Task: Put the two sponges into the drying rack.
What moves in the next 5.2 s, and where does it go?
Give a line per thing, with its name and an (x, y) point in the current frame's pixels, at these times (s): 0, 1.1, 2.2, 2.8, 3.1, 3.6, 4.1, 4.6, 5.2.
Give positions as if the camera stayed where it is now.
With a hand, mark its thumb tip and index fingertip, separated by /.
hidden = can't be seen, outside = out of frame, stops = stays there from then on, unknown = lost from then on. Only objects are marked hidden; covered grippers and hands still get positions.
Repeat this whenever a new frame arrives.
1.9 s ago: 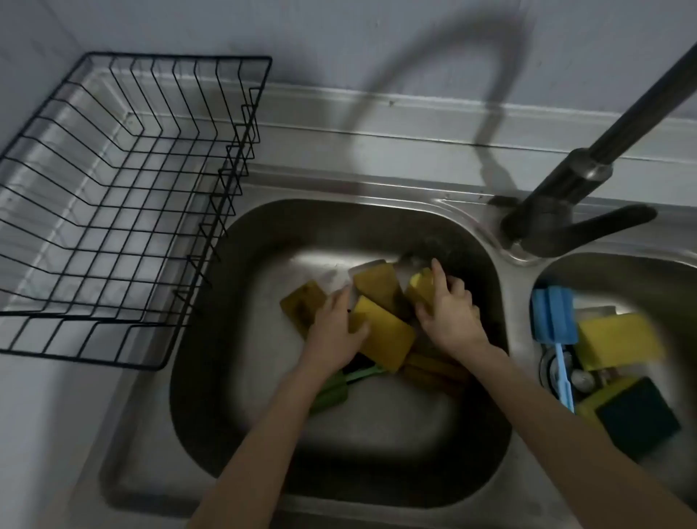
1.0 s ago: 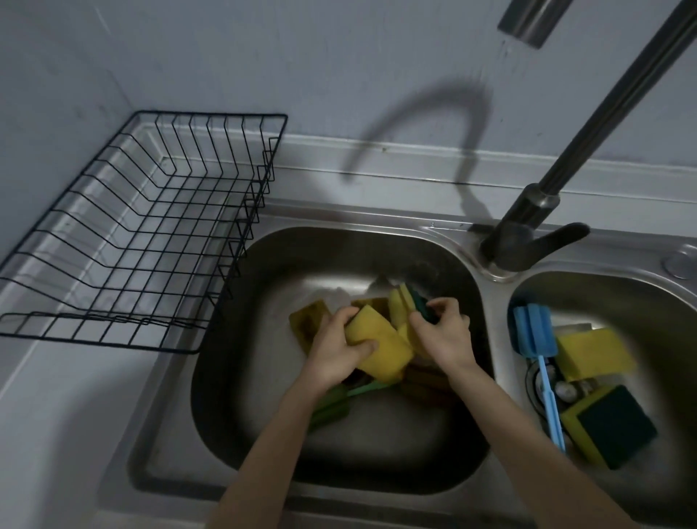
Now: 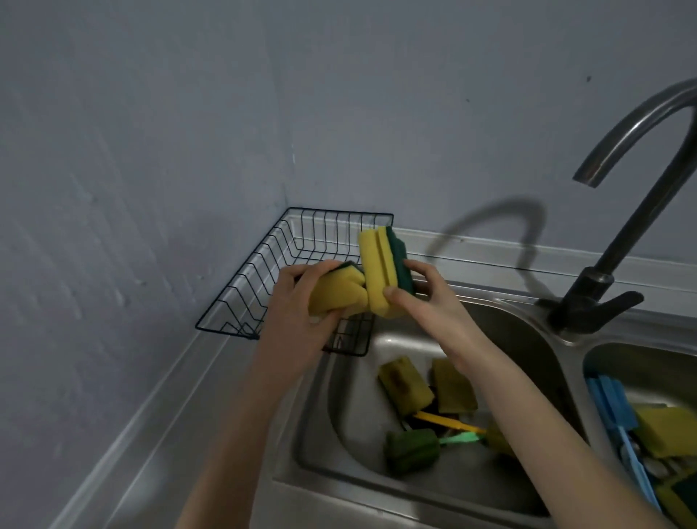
yellow sponge with green pad: (384, 270) (312, 247) (309, 249) (313, 244) stops
yellow sponge with dark green pad: (338, 290) (294, 271) (290, 272) (308, 259) (318, 269) (309, 275) (313, 267) (306, 265) (306, 265)
left hand: (347, 305)/(337, 255) (291, 263)/(279, 233) (290, 263)/(279, 235) (292, 254)/(287, 221) (296, 272)/(299, 247) (289, 271)/(291, 258) (305, 251)/(302, 236) (400, 272)/(398, 249) (445, 353)/(432, 334)
right hand: (382, 284)/(397, 252) (318, 256)/(321, 235) (322, 255)/(316, 241) (309, 232)/(303, 244) (312, 256)/(321, 250) (312, 270)/(315, 255) (331, 251)/(332, 230) (429, 271)/(425, 243) (488, 350)/(478, 325)

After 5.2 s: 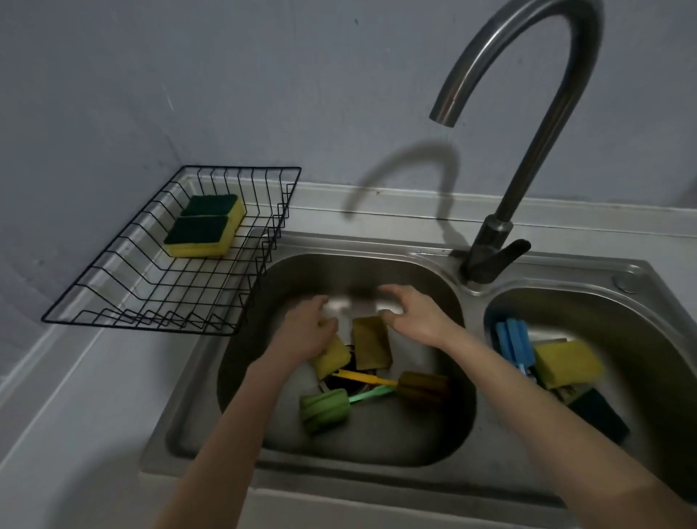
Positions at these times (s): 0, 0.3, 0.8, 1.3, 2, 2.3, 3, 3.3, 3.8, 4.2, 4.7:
dull yellow sponge with green pad: (371, 342) (371, 342) (368, 342) (375, 338) (373, 284) (329, 269) (194, 254) (188, 261) (196, 263) (193, 258) (193, 258)
stained yellow sponge with green pad: (331, 354) (331, 354) (323, 341) (337, 343) (336, 273) (275, 266) (69, 252) (79, 240) (110, 246) (132, 256) (162, 289)
left hand: (336, 318)/(329, 298) (337, 346)/(315, 334) (335, 350)/(301, 342) (338, 344)/(324, 339) (344, 287)/(321, 259) (287, 288)/(251, 246) (70, 264)/(47, 230) (73, 255)/(73, 224) (106, 264)/(93, 231) (118, 279)/(132, 245) (124, 296)/(153, 273)
right hand: (379, 311)/(376, 285) (380, 331)/(386, 313) (364, 347)/(382, 343) (366, 339)/(383, 329) (370, 292)/(376, 276) (327, 289)/(329, 261) (194, 281)/(203, 235) (190, 272)/(192, 235) (195, 272)/(189, 240) (168, 228)/(169, 236) (170, 289)/(183, 289)

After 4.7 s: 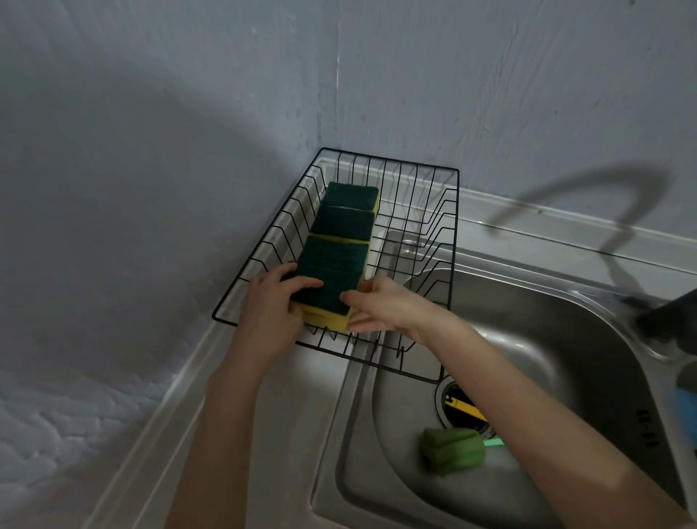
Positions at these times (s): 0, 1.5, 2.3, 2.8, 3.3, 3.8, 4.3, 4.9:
yellow sponge with dark green pad: outside outside outside outside outside outside outside (637, 417)
left hand: (291, 300)/(317, 276) (508, 397)/(496, 344) outside outside outside outside outside (618, 416)/(599, 357)
right hand: (339, 300)/(340, 297) (557, 400)/(554, 338) outside outside outside outside outside outside

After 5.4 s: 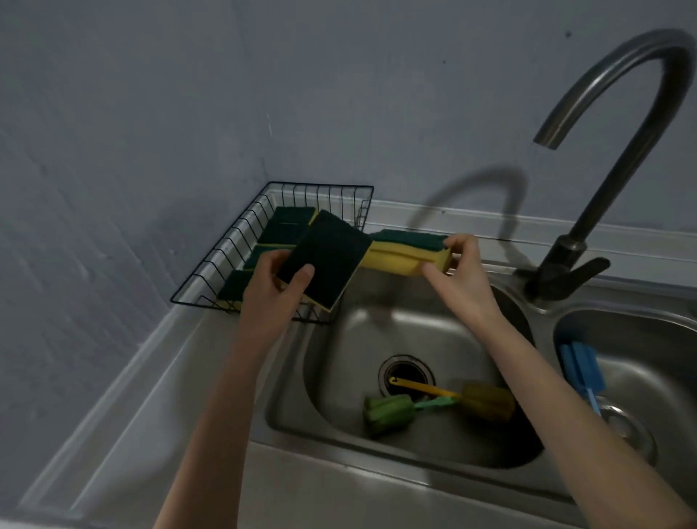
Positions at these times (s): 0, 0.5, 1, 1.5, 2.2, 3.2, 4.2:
yellow sponge with green pad: (406, 252) (329, 195) (298, 193) (293, 203) stops
yellow sponge with dark green pad: (325, 260) (248, 217) (252, 205) (270, 220) (288, 220) (280, 221) (280, 223)
left hand: (307, 261)/(295, 246) (224, 213)/(219, 206) (234, 200)/(229, 194) (247, 211)/(244, 205) (271, 208)/(258, 204) (266, 211)/(258, 198) (415, 312)/(414, 300)
right hand: (421, 264)/(441, 241) (341, 199)/(356, 189) (306, 199)/(317, 187) (301, 214)/(309, 198) (300, 211)/(306, 218) (304, 212)/(312, 213) (448, 327)/(441, 310)

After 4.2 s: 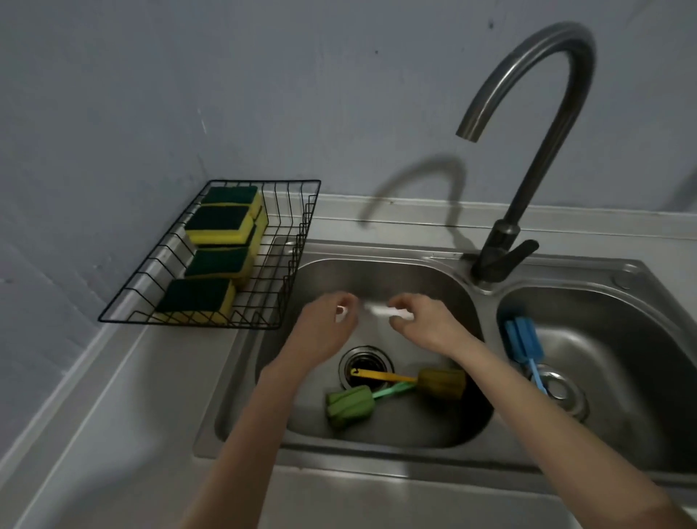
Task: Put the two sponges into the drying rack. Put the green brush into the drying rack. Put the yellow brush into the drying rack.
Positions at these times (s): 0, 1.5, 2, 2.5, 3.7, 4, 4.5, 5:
green sponge brush: (367, 398) (359, 379) (362, 333) (335, 261) (313, 207) (311, 201) (301, 204) (301, 204)
left hand: (355, 305)/(356, 292) (355, 374)/(349, 355) (344, 353)/(339, 323) (298, 271)/(300, 241) (289, 213)/(289, 194) (302, 197)/(307, 190) (376, 281)/(378, 275) (394, 355)/(394, 342)
right hand: (389, 315)/(384, 298) (380, 370)/(374, 369) (373, 322)/(372, 326) (376, 223)/(370, 223) (325, 196)/(324, 195) (348, 206)/(346, 201) (402, 284)/(397, 274) (418, 345)/(413, 332)

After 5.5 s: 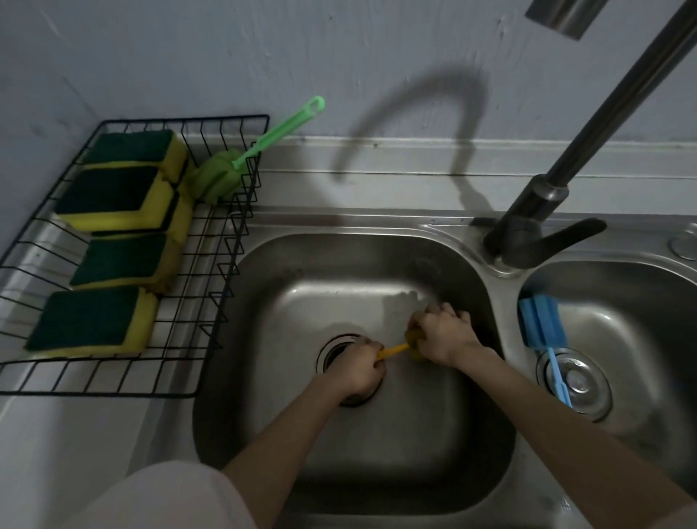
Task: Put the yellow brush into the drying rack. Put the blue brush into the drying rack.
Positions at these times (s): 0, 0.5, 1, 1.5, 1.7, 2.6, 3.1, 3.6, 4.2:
yellow sponge brush: (407, 346) (375, 306) (344, 228) (250, 171) (219, 162) (246, 191) (244, 186) (240, 203) (240, 203)
left hand: (381, 361)/(378, 363) (391, 338)/(393, 339) (358, 286)/(341, 251) (217, 229)/(211, 168) (183, 212)/(178, 157) (214, 219)/(207, 186) (215, 209)/(221, 170) (401, 287)/(400, 246) (583, 362)/(565, 344)
right hand: (415, 336)/(410, 320) (399, 304)/(393, 285) (349, 248)/(349, 239) (278, 88)/(269, 103) (269, 69)/(263, 88) (276, 146)/(268, 153) (304, 193)/(308, 177) (460, 276)/(448, 247) (586, 318)/(572, 302)

